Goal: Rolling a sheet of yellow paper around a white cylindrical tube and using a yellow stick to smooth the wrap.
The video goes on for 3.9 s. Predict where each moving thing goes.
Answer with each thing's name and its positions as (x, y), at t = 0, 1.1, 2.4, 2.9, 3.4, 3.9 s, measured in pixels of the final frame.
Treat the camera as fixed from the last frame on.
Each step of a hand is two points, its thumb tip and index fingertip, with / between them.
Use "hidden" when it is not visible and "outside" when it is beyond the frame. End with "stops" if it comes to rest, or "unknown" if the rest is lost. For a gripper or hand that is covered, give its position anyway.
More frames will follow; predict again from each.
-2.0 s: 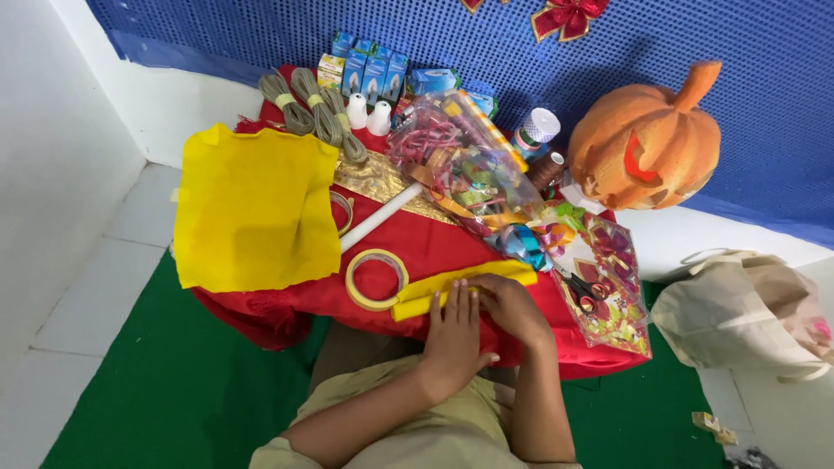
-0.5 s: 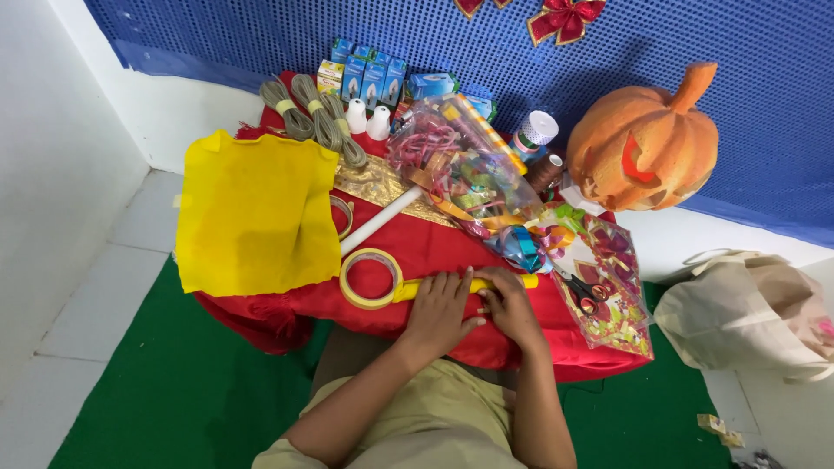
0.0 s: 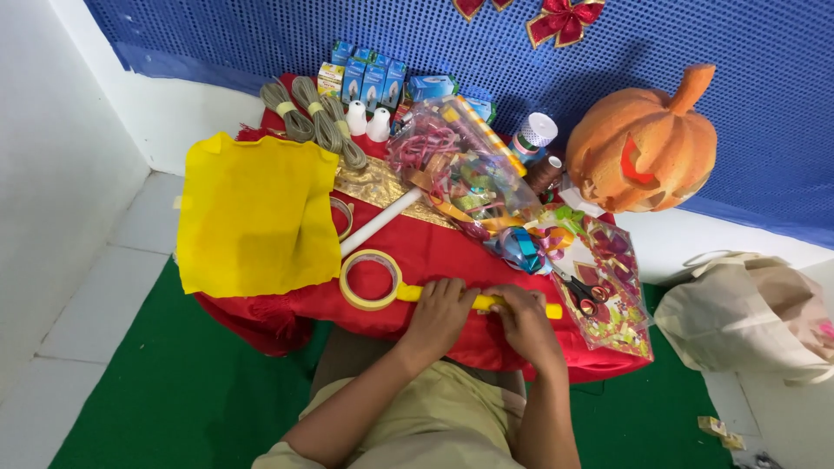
rolled yellow sheet tube: (478, 302) (487, 314) (451, 280) stops
small piece of masking tape: hidden hidden (489, 304) (514, 298) (539, 293) (576, 295)
left hand: (468, 295)/(478, 287) (476, 320)/(488, 330) (448, 284)/(460, 295) stops
right hand: (493, 306)/(485, 296) (500, 299)/(492, 297) (501, 310)/(494, 300) (490, 306)/(485, 302) (545, 294)/(545, 293) (576, 295)/(579, 299)

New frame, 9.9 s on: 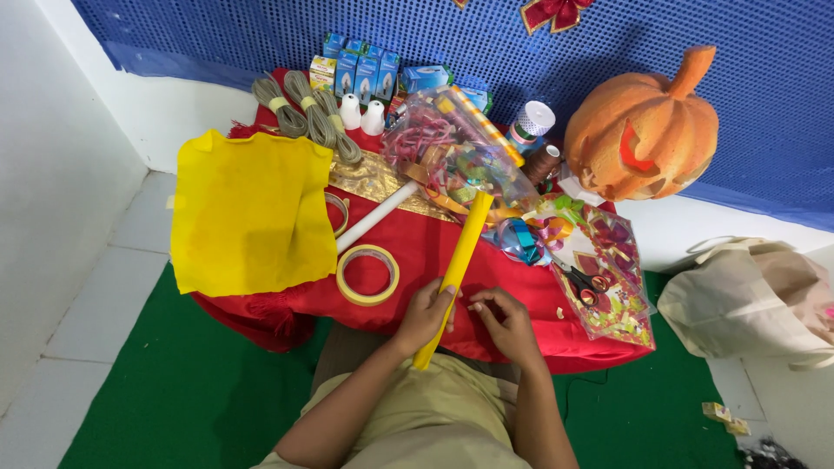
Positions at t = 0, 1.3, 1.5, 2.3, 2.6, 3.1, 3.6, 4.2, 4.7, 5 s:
rolled yellow sheet tube: (452, 280) (454, 281) (455, 282) (454, 282) (456, 282) (466, 291) (457, 283) stops
small piece of masking tape: (472, 306) (469, 310) (469, 310) (466, 314) (466, 314) (467, 314) (467, 314) (496, 292) (569, 297) hidden
left hand: (450, 287)/(459, 298) (452, 290)/(460, 300) (452, 290)/(460, 300) (452, 290)/(459, 301) (455, 293)/(459, 303) (463, 301)/(465, 312) (452, 291)/(459, 301) (452, 292)/(459, 302) stops
right hand: (475, 306)/(470, 301) (472, 309)/(467, 304) (470, 309)/(466, 304) (479, 304)/(474, 298) (478, 300)/(471, 291) (477, 297)/(475, 285) (468, 315)/(464, 312) (504, 294)/(494, 286) (572, 300)/(580, 289) (586, 312)/(586, 294)

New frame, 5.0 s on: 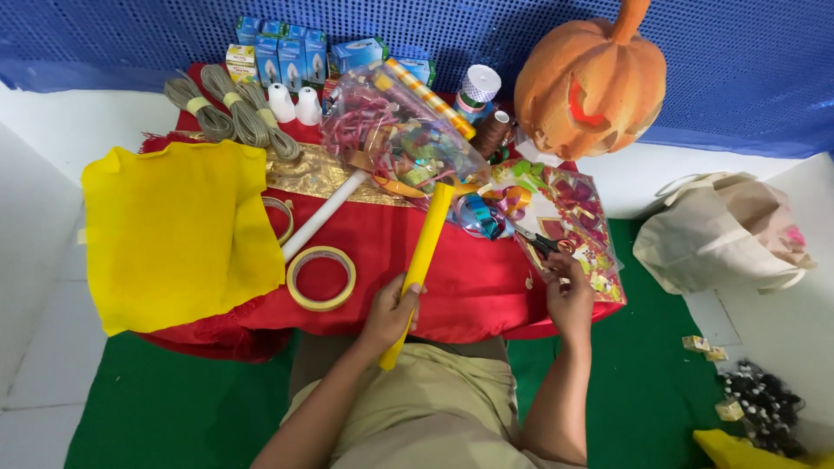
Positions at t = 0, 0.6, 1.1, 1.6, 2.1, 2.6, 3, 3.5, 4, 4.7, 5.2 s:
small piece of masking tape: (529, 283) (518, 277) (509, 271) (466, 263) (443, 281) (434, 280) hidden hidden hidden hidden hidden
small piece of masking tape: hidden hidden hidden (457, 272) (432, 285) hidden hidden hidden hidden hidden hidden
right hand: (551, 277)/(548, 260) (534, 281)/(534, 276) (522, 276)/(516, 272) (464, 278)/(463, 270) (443, 283)/(434, 289) (442, 283)/(426, 286) (437, 285)/(424, 285) (442, 286)/(426, 286) (473, 270)/(467, 272) (477, 267)/(469, 262) (468, 269)/(457, 253)

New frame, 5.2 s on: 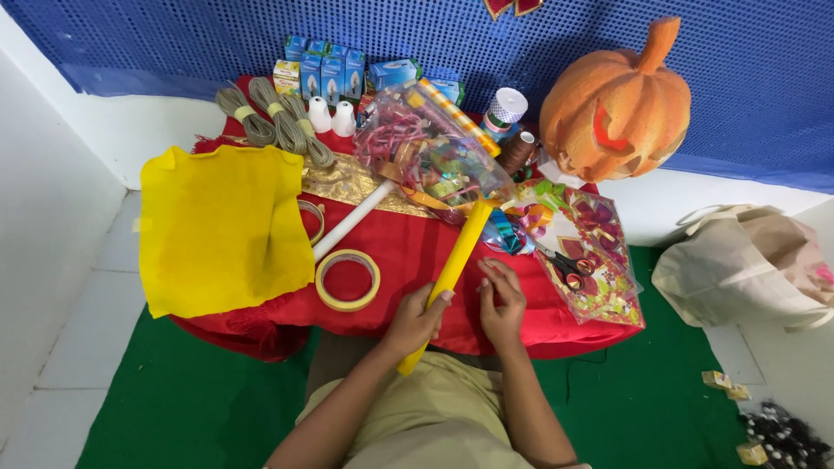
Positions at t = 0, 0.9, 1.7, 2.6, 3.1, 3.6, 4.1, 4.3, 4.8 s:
small piece of masking tape: hidden hidden hidden hidden hidden (540, 282) (542, 297) (542, 304) (544, 320)
left hand: (444, 294)/(447, 309) (451, 296)/(448, 314) (448, 297)/(448, 316) (429, 279)/(440, 302) (427, 280)/(438, 299) (430, 279)/(439, 299) stops
right hand: (488, 277)/(479, 261) (461, 289)/(454, 280) (447, 301)/(446, 294) (468, 287)/(452, 290) (474, 290)/(494, 302) (537, 277)/(550, 280) (539, 275)/(539, 268) (531, 273)/(528, 269) (454, 294)/(447, 274)

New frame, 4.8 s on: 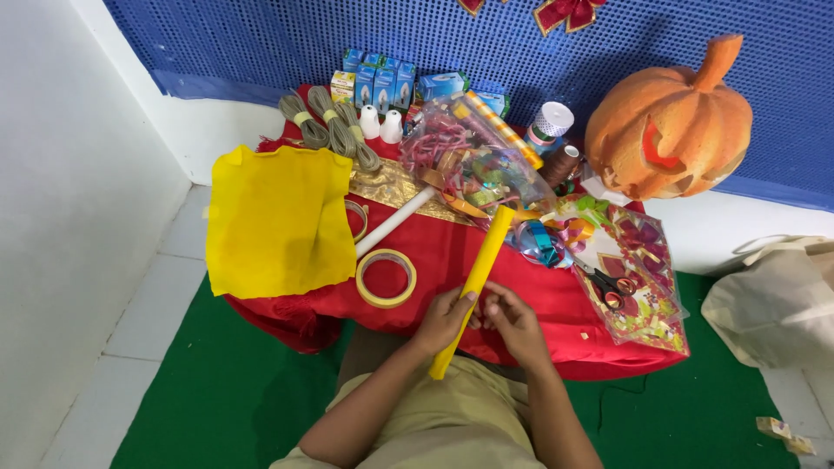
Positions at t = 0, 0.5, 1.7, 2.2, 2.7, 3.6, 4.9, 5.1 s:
rolled yellow sheet tube: (472, 292) (480, 300) stops
left hand: (472, 289)/(478, 311) (482, 300)/(484, 319) (483, 301)/(481, 323) (486, 302)/(483, 321) (487, 302)/(484, 322) (486, 307)/(483, 323) (486, 309)/(478, 328) (487, 310)/(478, 328)
right hand: (491, 304)/(485, 283) (485, 304)/(477, 295) (489, 304)/(479, 303) stops

